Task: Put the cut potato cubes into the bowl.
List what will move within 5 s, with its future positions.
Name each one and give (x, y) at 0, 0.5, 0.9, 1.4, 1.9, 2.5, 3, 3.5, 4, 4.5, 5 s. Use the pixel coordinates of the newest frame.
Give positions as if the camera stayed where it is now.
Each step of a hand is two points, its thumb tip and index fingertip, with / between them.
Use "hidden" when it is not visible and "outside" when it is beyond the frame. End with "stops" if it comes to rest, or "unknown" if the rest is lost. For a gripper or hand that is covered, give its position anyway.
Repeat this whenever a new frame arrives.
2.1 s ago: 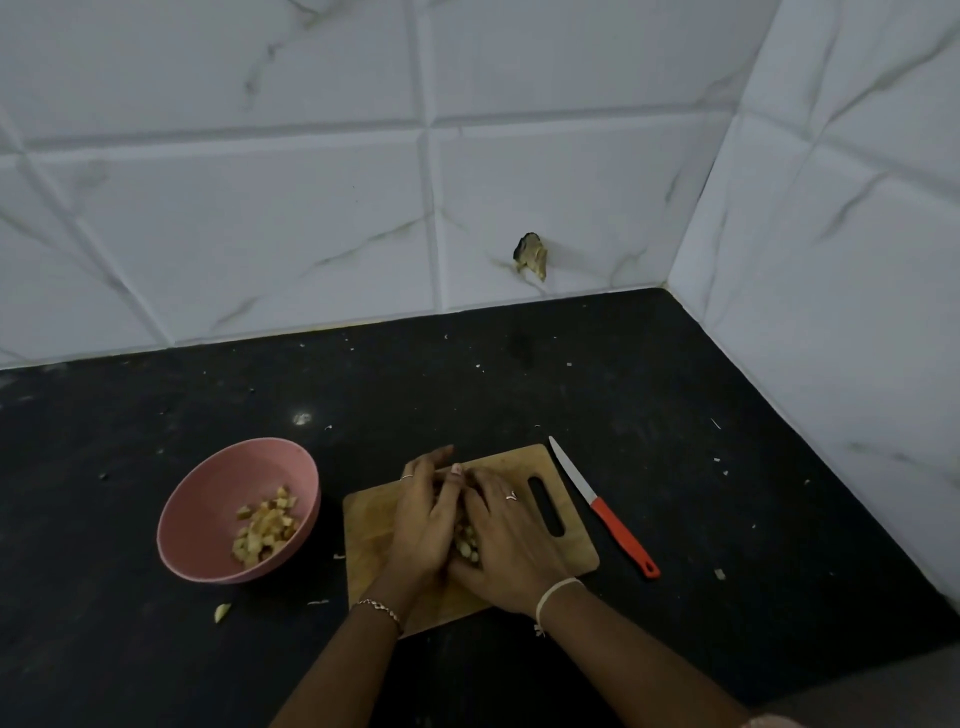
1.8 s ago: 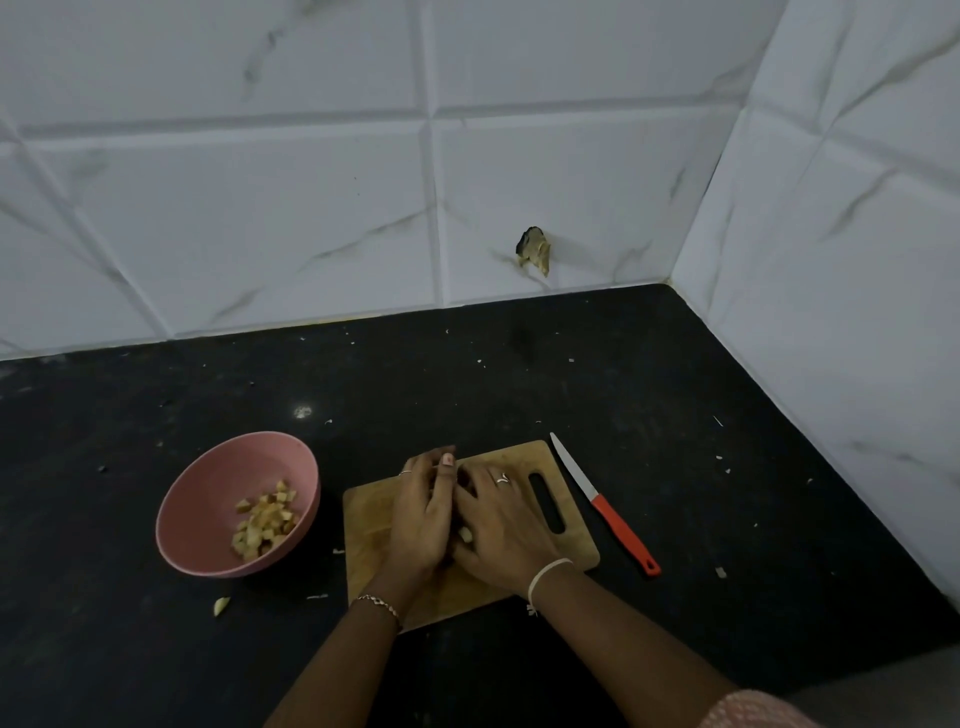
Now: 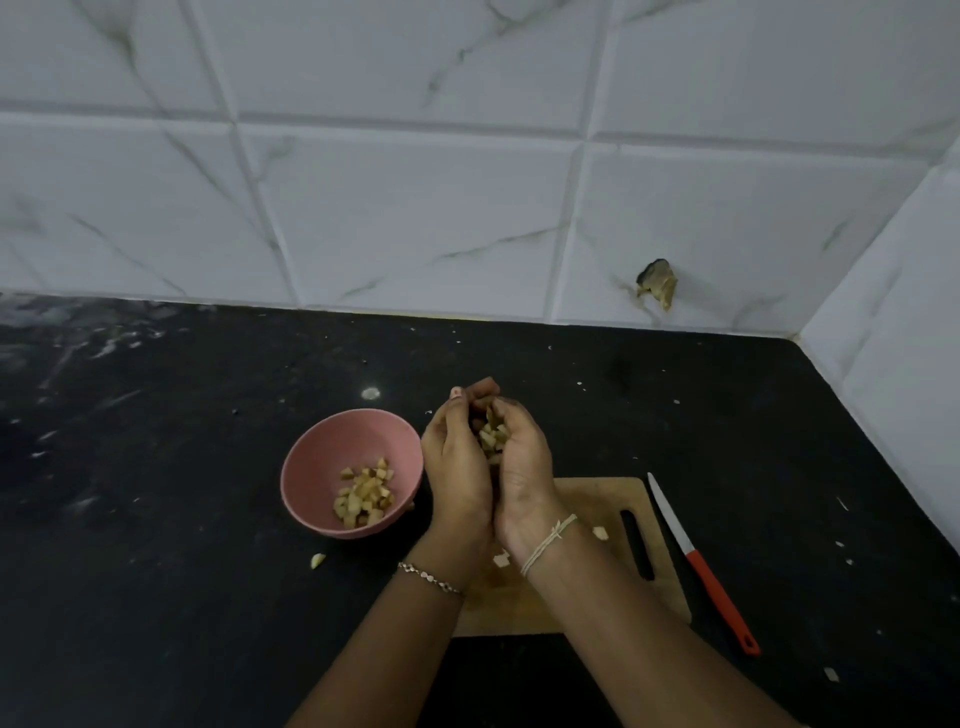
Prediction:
handful of potato cubes: (490, 434) (367, 446) (372, 468) (367, 491) stops
handful of potato cubes: hidden (524, 520) (524, 520) (524, 520) (524, 520) (524, 520) (524, 520) (524, 520) (560, 542) (536, 538) (533, 538)
left hand: (463, 393)/(496, 389) (328, 410)/(374, 409) (319, 406)/(369, 421) (322, 407)/(364, 413) (329, 417)/(333, 416) (323, 423)/(327, 416) (331, 416)/(336, 413) (387, 408)/(396, 397) (526, 492)/(532, 474) (501, 485)/(513, 469) (507, 480)/(529, 471)
right hand: (487, 397)/(469, 399) (359, 396)/(334, 419) (393, 392)/(332, 424) (378, 417)/(355, 408) (410, 508)/(420, 464) (413, 478)/(416, 463) (396, 440)/(397, 431) (477, 447)/(468, 436) (567, 560)/(602, 497) (509, 566)/(552, 481) (515, 550)/(515, 514)

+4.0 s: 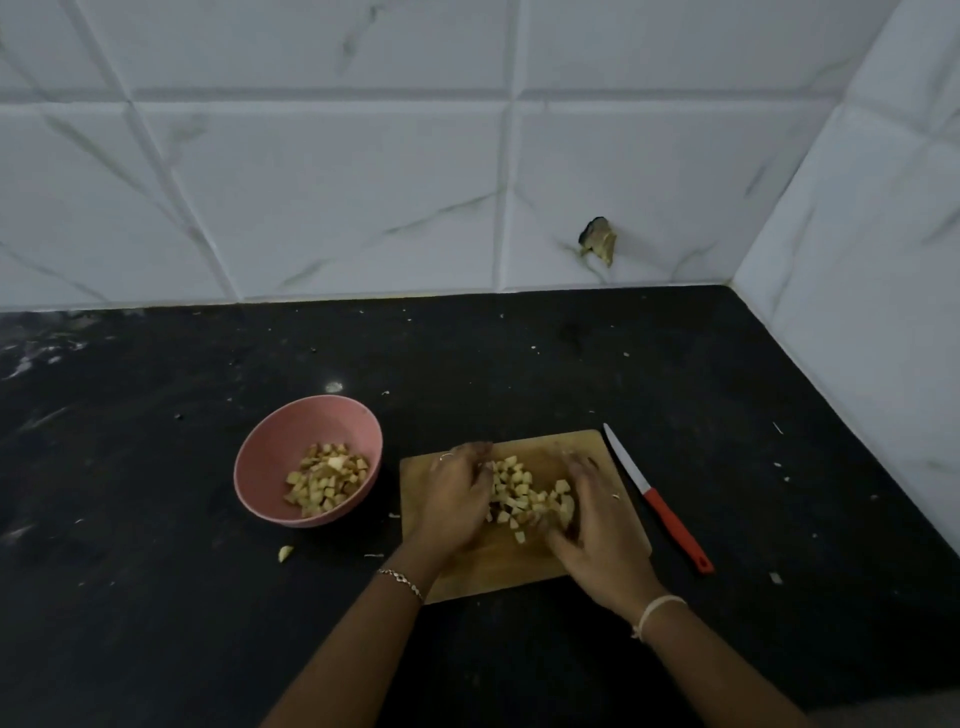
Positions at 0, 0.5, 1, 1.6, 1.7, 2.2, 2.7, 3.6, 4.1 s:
handful of potato cubes: (522, 497) (499, 497) (496, 498) (491, 495) (492, 494) (518, 450) (430, 424) (321, 464) (319, 477)
left hand: (487, 456)/(492, 438) (462, 453)/(473, 436) (467, 446)/(487, 435) (476, 446)/(496, 439) (477, 441)/(494, 433) (489, 419)/(522, 410) (382, 377)/(436, 371) (262, 395)/(326, 399) (251, 398)/(318, 406)
right hand: (531, 514)/(560, 450) (478, 528)/(512, 442) (482, 512)/(479, 479) (485, 483)/(478, 471) (484, 475)/(482, 469) (513, 416)/(492, 426) (432, 379)/(404, 378) (358, 358)/(299, 409) (351, 349)/(280, 414)

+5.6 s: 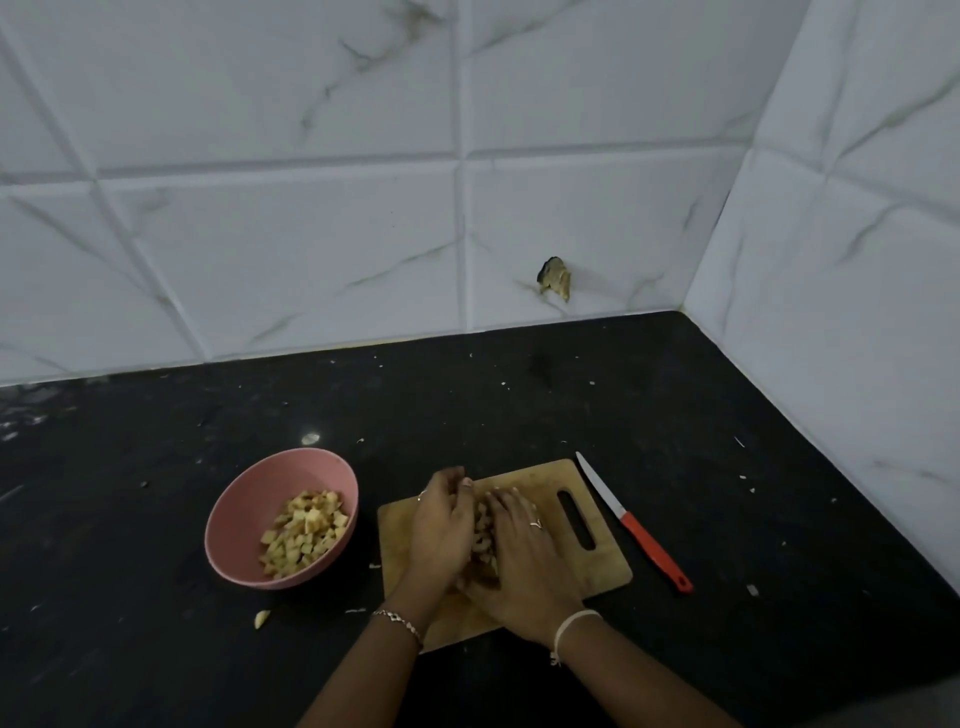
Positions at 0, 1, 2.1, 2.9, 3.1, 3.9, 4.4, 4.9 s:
handful of potato cubes: (483, 533) (469, 543) (488, 473) (289, 487) (280, 485) (289, 534) hidden hidden
left hand: (465, 476)/(463, 467) (437, 470)/(458, 470) (451, 438)/(488, 429) (243, 445)/(289, 441) (213, 452)/(273, 450) (197, 457)/(267, 450) (336, 433)/(365, 429) (460, 531)/(447, 494)
right hand: (448, 571)/(488, 484) (464, 554)/(466, 526) (495, 434)/(460, 445) (292, 445)/(241, 464) (292, 435)/(239, 475) (277, 458)/(252, 462) (396, 421)/(367, 424) (538, 515)/(527, 490)

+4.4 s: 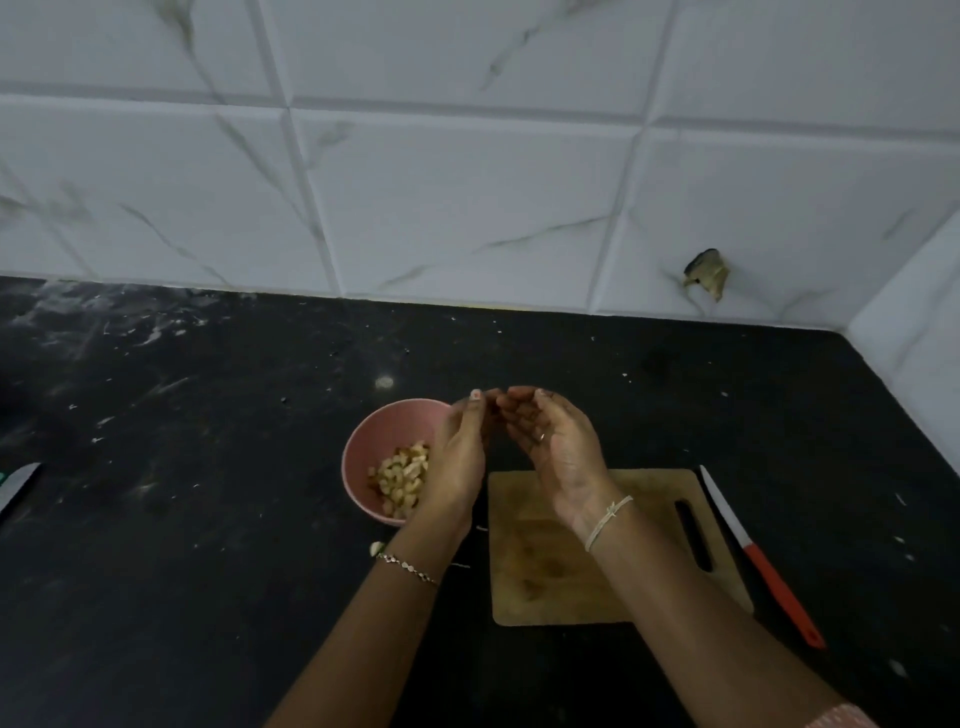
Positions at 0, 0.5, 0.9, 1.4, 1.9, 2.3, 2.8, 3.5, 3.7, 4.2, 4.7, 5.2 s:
handful of potato cubes: (630, 538) (630, 538) (609, 540) (645, 543) (624, 538) (634, 543) (647, 523) (580, 527) (574, 523) (583, 524) stops
left hand: (478, 396)/(502, 397) (572, 517)/(560, 477) (566, 512)/(563, 474) (567, 511)/(561, 474) (567, 511)/(562, 473) (567, 513)/(562, 475) (599, 486)/(635, 498) (554, 488)/(590, 488) (550, 488)/(586, 487) (561, 491)/(599, 491) (565, 492)/(604, 492) (569, 489)/(602, 490)
right hand: (535, 396)/(507, 392) (659, 523)/(648, 494) (591, 540)/(584, 509) (637, 517)/(629, 497) (638, 575)/(594, 518) (618, 545)/(599, 524) (619, 530)/(607, 507) (658, 529)/(640, 510) (647, 585)/(610, 516) (635, 560)/(610, 527) (632, 548)/(609, 526) (629, 539)/(621, 534)

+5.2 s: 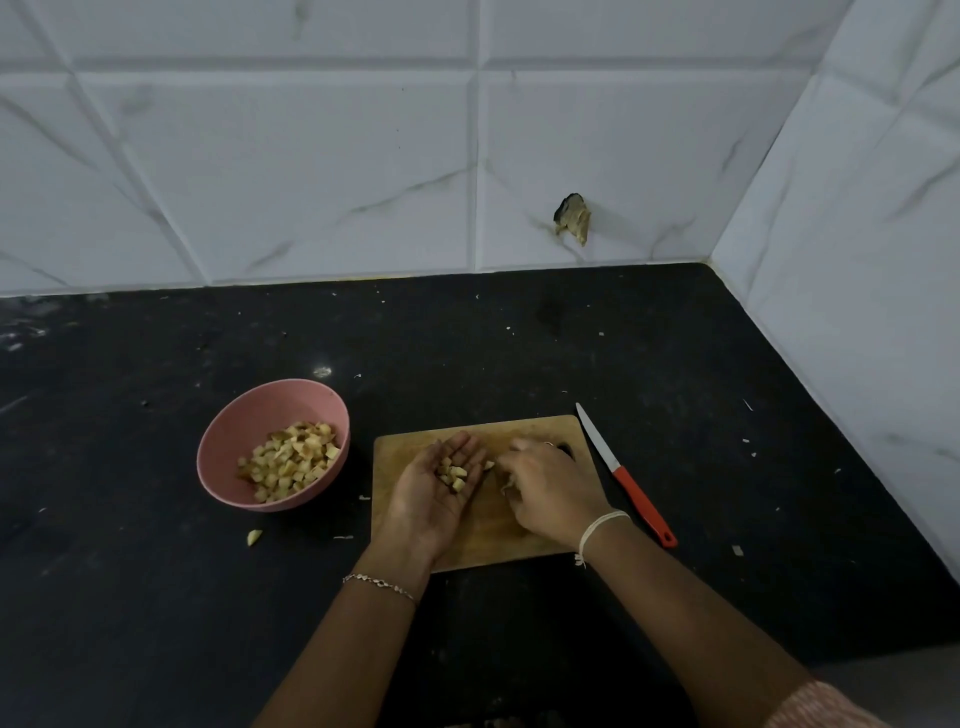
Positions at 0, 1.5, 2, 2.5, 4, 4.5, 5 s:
left hand: (442, 445)/(475, 440) (424, 439)/(454, 430) (427, 438)/(457, 431) (425, 438)/(457, 432) (446, 438)/(480, 431) (437, 435)/(466, 424) (441, 436)/(465, 423)
right hand: (503, 482)/(497, 479) (542, 500)/(531, 476) (532, 492)/(512, 457) (496, 488)/(467, 452) (479, 437)/(471, 421) (495, 474)/(487, 477) (487, 449)/(486, 439)

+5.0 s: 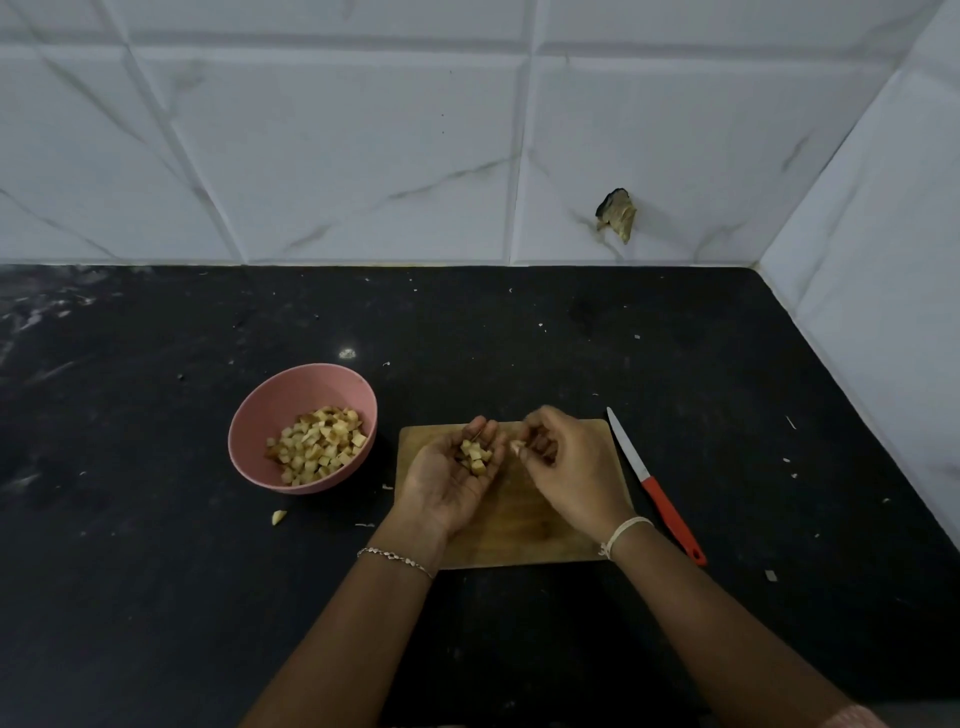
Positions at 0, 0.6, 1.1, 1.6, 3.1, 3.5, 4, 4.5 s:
handful of potato cubes: (474, 455) (463, 428) (293, 404) (307, 439) hidden hidden hidden hidden
left hand: (468, 431)/(493, 421) (450, 403)/(480, 392) (283, 379)/(306, 367) (258, 377)/(286, 368) (503, 534)/(468, 457) (499, 560)/(430, 449) (502, 557)/(422, 449) (502, 560)/(418, 451)
right hand: (514, 449)/(515, 439) (510, 389)/(486, 378) (366, 367)/(342, 356) (331, 370)/(304, 363) (612, 480)/(605, 453) (660, 507)/(666, 472) (641, 510)/(645, 484) (635, 505)/(644, 484)

